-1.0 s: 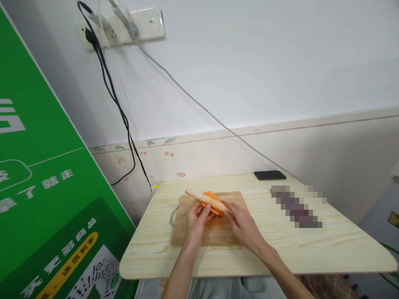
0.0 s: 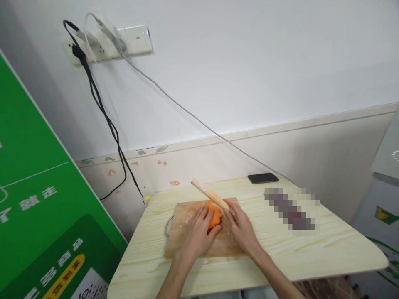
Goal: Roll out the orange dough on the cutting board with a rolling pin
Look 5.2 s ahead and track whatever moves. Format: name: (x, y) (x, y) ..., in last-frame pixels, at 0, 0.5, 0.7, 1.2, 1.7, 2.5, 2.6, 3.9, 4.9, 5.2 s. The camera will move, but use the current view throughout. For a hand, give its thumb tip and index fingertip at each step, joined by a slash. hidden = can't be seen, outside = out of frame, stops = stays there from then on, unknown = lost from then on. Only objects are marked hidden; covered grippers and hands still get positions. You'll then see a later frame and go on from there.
orange dough: (213, 215) (213, 214) (211, 216) (194, 219) (193, 221) (195, 224) (195, 223) (199, 228) (193, 224) (196, 227)
wooden rolling pin: (213, 198) (215, 197) (214, 195) (212, 205) (216, 218) stops
left hand: (220, 225)/(217, 212) (215, 216)/(208, 199) (215, 218)/(208, 201) (191, 213)/(184, 204) (190, 215)/(186, 206) (192, 215)/(189, 206) (192, 216)/(188, 206) (194, 216)/(194, 210) (187, 212)/(186, 206) (192, 214)/(192, 210)
right hand: (226, 209)/(222, 200) (226, 208)/(222, 201) (227, 207)/(223, 201) (226, 211)/(219, 203) (197, 209)/(190, 201) (194, 211)/(190, 212) (194, 210)/(190, 212) (194, 211)/(193, 216) (191, 213)/(188, 210) (193, 213)/(191, 213)

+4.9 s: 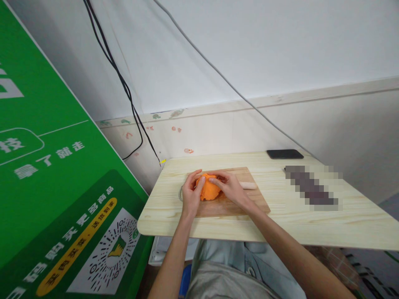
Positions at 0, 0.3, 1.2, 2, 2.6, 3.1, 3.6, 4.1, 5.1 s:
left hand: (205, 177)/(203, 172) (209, 179)/(208, 175) (207, 177)/(205, 175) (203, 176)/(205, 177) (205, 177)/(202, 169) (204, 177)/(203, 176) (207, 177)/(207, 174) (208, 178)/(209, 178) (203, 176)/(205, 178)
right hand: (208, 178)/(205, 175) (210, 178)/(207, 178) (208, 178)/(206, 173) (210, 177)/(208, 167) (210, 176)/(207, 172) (209, 178)/(208, 172) (209, 179)/(206, 175) stops

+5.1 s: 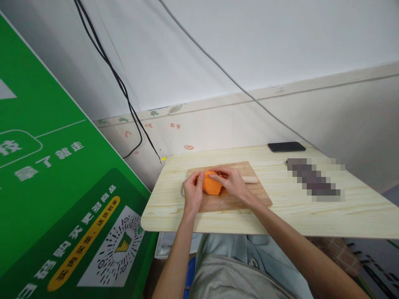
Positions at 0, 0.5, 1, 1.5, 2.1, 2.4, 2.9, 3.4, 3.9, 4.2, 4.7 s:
orange dough: (213, 183) (209, 183) (210, 180) (212, 184) (208, 180) (209, 183) (211, 186) (211, 183) (205, 176) (208, 179) (209, 181)
left hand: (204, 172)/(205, 174) (203, 171)/(204, 171) (207, 173)/(204, 166) (211, 175)/(209, 171) (203, 172)/(200, 167) (207, 172)/(205, 170) (209, 175)/(209, 174) (204, 171)/(204, 168) (197, 170)/(195, 167) (203, 172)/(200, 167) (205, 172)/(205, 170)

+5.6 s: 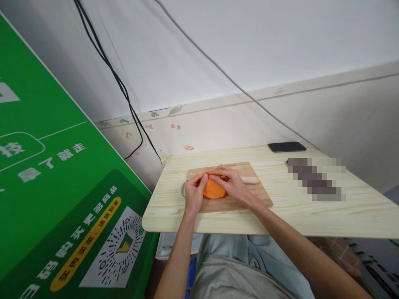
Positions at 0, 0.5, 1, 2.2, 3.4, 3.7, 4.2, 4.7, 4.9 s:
orange dough: (214, 188) (214, 188) (210, 178) (211, 181) (208, 180) (209, 184) (209, 186) (206, 177) (207, 181)
left hand: (208, 174)/(209, 174) (208, 174)/(210, 176) (205, 172)/(203, 169) (205, 172)/(202, 169) (206, 172)/(202, 169) (209, 174)/(207, 173) (210, 176)/(208, 174) (201, 171)/(197, 168) (204, 172)/(203, 171)
right hand: (210, 176)/(206, 176) (210, 174)/(210, 177) (211, 175)/(208, 170) (211, 173)/(208, 172) (212, 173)/(208, 165) (212, 174)/(205, 169) (213, 176)/(205, 174) (209, 176)/(208, 173) (210, 175)/(209, 175)

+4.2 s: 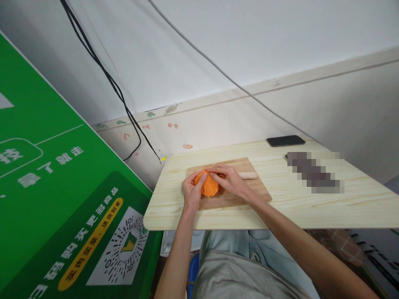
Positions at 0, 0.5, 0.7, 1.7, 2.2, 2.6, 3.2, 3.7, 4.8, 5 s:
orange dough: (208, 184) (204, 175) (206, 178) (219, 186) (220, 188) (220, 188) (220, 186) (219, 186) (219, 180) (219, 177)
wooden rolling pin: (234, 176) (234, 176) (234, 176) (217, 171) (220, 179) (219, 184) (220, 190) (219, 195) (218, 176) (218, 175)
left hand: (207, 173)/(206, 171) (199, 169)/(195, 166) (202, 170)/(201, 169) (198, 165)/(199, 165) (212, 168)/(210, 162) (207, 168)/(203, 161) (205, 179)/(200, 169) (206, 187)/(201, 175) (205, 160)/(203, 154) (205, 158)/(203, 153)
right hand: (211, 174)/(203, 172) (206, 173)/(206, 171) (208, 172)/(207, 173) (233, 173)/(228, 170) (232, 167)/(223, 160) (229, 172)/(227, 162) (232, 183)/(230, 170) (234, 193)/(230, 176) (226, 162)/(224, 155) (226, 159)/(225, 153)

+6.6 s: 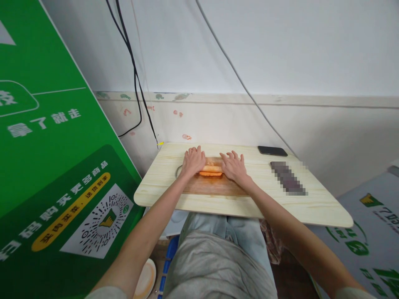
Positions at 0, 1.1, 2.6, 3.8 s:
orange dough: (211, 171) (212, 169) (212, 182) (214, 172)
wooden rolling pin: (212, 169) (212, 167) (212, 182) (214, 172)
left hand: (202, 152)/(200, 149) (201, 151)/(200, 151) (204, 179)/(197, 161) (206, 160)/(201, 152)
right hand: (223, 161)/(221, 153) (223, 157)/(221, 149) (221, 188)/(228, 167) (221, 166)/(218, 158)

